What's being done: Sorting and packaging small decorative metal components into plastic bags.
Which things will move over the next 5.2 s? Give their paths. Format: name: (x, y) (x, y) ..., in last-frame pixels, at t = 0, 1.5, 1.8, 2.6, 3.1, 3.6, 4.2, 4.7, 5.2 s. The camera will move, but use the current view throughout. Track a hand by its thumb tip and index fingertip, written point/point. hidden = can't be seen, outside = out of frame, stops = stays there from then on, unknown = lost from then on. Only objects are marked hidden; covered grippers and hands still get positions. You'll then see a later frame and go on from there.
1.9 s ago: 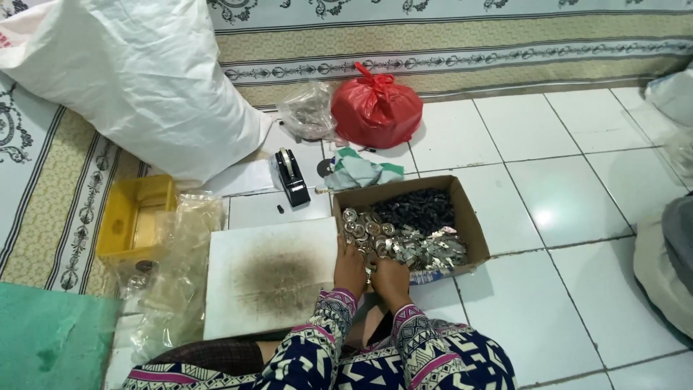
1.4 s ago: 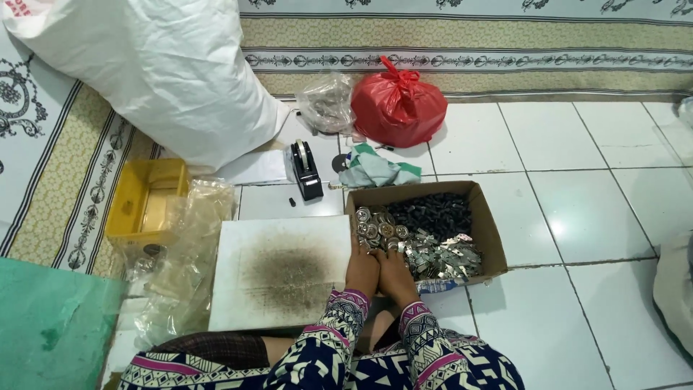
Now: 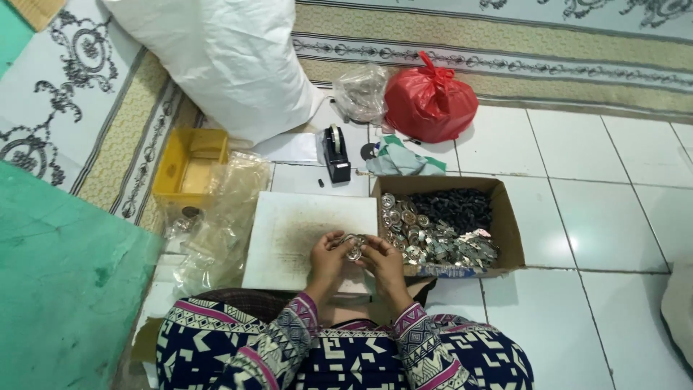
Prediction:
bunch of round silver metal ornaments: (353, 246) (310, 244) (310, 244) (310, 244) (310, 244) (310, 244) hidden hidden hidden
bunch of round silver metal ornaments: hidden hidden hidden hidden (403, 240) (405, 238) (340, 241) (306, 250) (306, 250)
left hand: (357, 240)/(345, 232) (375, 241)/(382, 235) (395, 243)/(397, 248) (393, 247)/(393, 253) (400, 237)/(406, 233) (399, 244)/(397, 232) (334, 239)/(328, 232) (286, 231)/(283, 225) (367, 236)/(369, 230)
right hand: (361, 248)/(366, 237) (407, 243)/(408, 232) (403, 253)/(401, 247) (402, 255)/(401, 256) (407, 239)/(409, 234) (406, 241)/(415, 232) (340, 246)/(349, 234) (330, 245)/(333, 233) (416, 244)/(418, 235)

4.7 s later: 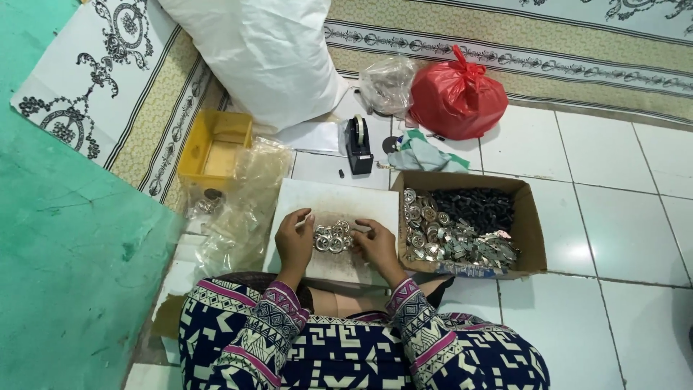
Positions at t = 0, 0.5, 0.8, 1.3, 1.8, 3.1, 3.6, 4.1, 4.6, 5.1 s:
left hand: (312, 218)/(309, 212) (394, 229)/(396, 224) (433, 245)/(433, 243) (417, 240)/(411, 230) (418, 238)/(418, 232) (323, 236)/(319, 221) (346, 229)/(353, 218) (433, 249)/(440, 246) (419, 250)/(417, 253) (420, 251)/(421, 255)
right hand: (353, 235)/(357, 224) (439, 240)/(441, 232) (434, 247)/(433, 238) (427, 248)/(425, 229) (431, 237)/(429, 233) (349, 237)/(353, 224) (388, 240)/(386, 228) (454, 246)/(451, 236) (436, 255)/(434, 256) (436, 249)/(438, 256)

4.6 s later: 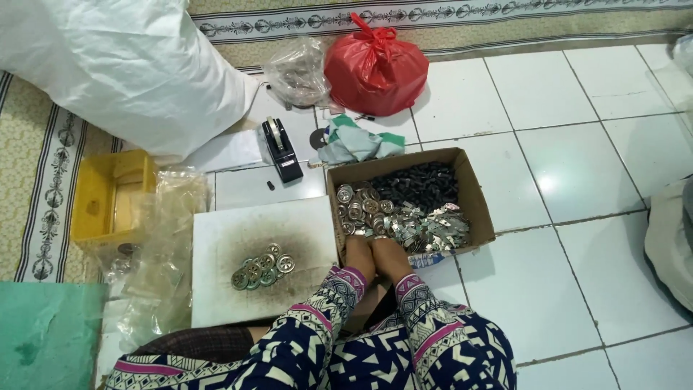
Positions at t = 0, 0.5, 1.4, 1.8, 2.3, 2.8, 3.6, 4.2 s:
bunch of round silver metal ornaments: hidden hidden (365, 214) (366, 219) (361, 231) (344, 242) (258, 269) (258, 266)
left hand: (362, 248)/(361, 251) (362, 250)/(363, 254) (362, 231)/(364, 214) (354, 223)/(353, 212) (349, 238)/(342, 224) (335, 252)/(322, 236) (231, 280)/(224, 266) (330, 253)/(335, 239)
right hand: (374, 252)/(373, 253) (373, 246)/(378, 252) (372, 226)/(371, 205) (376, 218)/(379, 213) (373, 226)/(378, 218) (352, 245)/(360, 230) (277, 270)/(270, 250) (400, 233)/(395, 221)

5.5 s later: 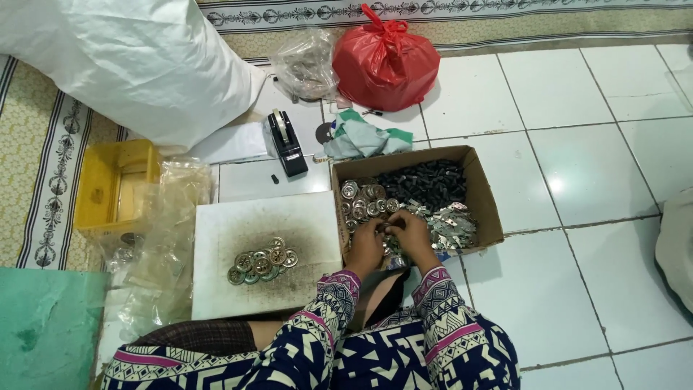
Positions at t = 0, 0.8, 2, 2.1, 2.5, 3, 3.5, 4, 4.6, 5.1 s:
bunch of round silver metal ornaments: (384, 225) (379, 226) (365, 230) (352, 235) (291, 253) (267, 262) hidden hidden hidden hidden
left hand: (380, 233)/(381, 222) (371, 232)/(369, 218) (361, 239)/(356, 225) (350, 243)/(345, 229) (282, 267)/(278, 250) (235, 270)/(226, 255) (281, 253)/(286, 241) (375, 253)/(372, 236) (371, 228)/(369, 220) (373, 223)/(376, 223)
right hand: (388, 231)/(389, 223) (389, 224)/(393, 215) (367, 241)/(374, 220) (355, 243)/(362, 226) (302, 255)/(303, 244) (289, 259)/(284, 245) (389, 234)/(385, 222) (383, 241)/(381, 232) (382, 240)/(377, 225) (382, 235)/(378, 229)

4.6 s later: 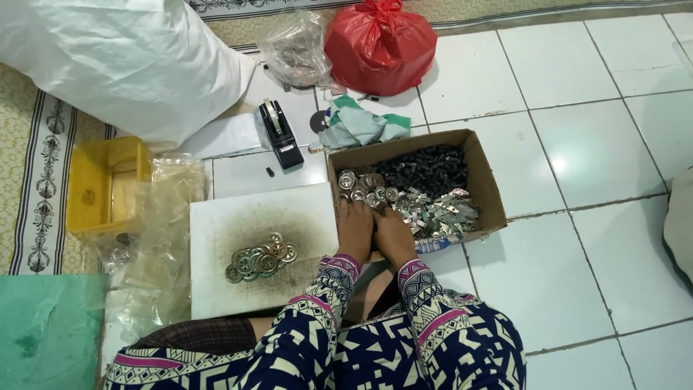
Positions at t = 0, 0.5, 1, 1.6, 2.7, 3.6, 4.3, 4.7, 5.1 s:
bunch of round silver metal ornaments: hidden hidden (376, 220) (321, 250) (268, 262) (268, 262) (268, 262) hidden hidden
bunch of round silver metal ornaments: hidden hidden hidden hidden hidden hidden (378, 206) (362, 220) (318, 242)
left hand: (365, 218)/(363, 210) (367, 213)/(370, 213) (371, 221)/(368, 210) (321, 255)/(311, 240) (264, 259)/(260, 246) (369, 215)/(367, 212) (371, 214)/(373, 210) (350, 221)/(348, 209) (315, 248)/(299, 235)
right hand: (377, 230)/(372, 215) (377, 225)/(373, 219) (382, 215)/(384, 203) (338, 236)/(342, 227) (346, 238)/(342, 226) (379, 236)/(379, 233) (382, 224)/(379, 222) (377, 215)/(374, 210) (328, 244)/(330, 232)

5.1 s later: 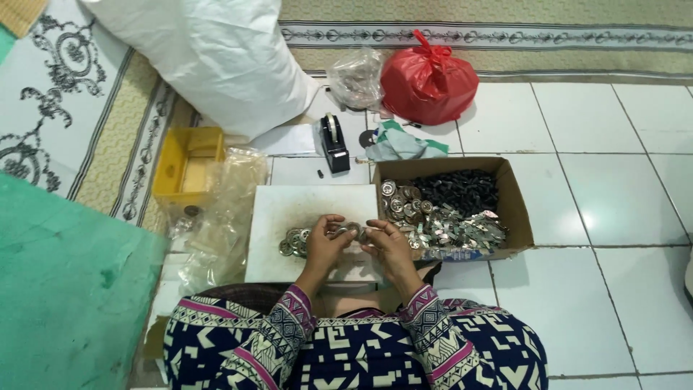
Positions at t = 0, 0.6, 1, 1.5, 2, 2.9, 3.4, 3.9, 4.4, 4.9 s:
bunch of round silver metal ornaments: (355, 231) (313, 233) (312, 236) (310, 228) stops
left hand: (355, 232)/(341, 220) (306, 238)/(299, 230) (301, 238)/(296, 233) (281, 233)/(280, 225) (280, 240)/(277, 234) (408, 221)/(408, 214) (408, 215)/(413, 205) (415, 223)/(412, 210) (410, 213)/(414, 204) (422, 208)/(418, 199)
right hand: (368, 230)/(369, 222) (313, 237)/(319, 217) (313, 237)/(317, 227) (333, 236)/(334, 226) (334, 242)/(330, 230) (422, 226)/(422, 219) (423, 217)/(418, 199) (420, 224)/(421, 207) (421, 213)/(421, 209) (426, 210)/(431, 201)

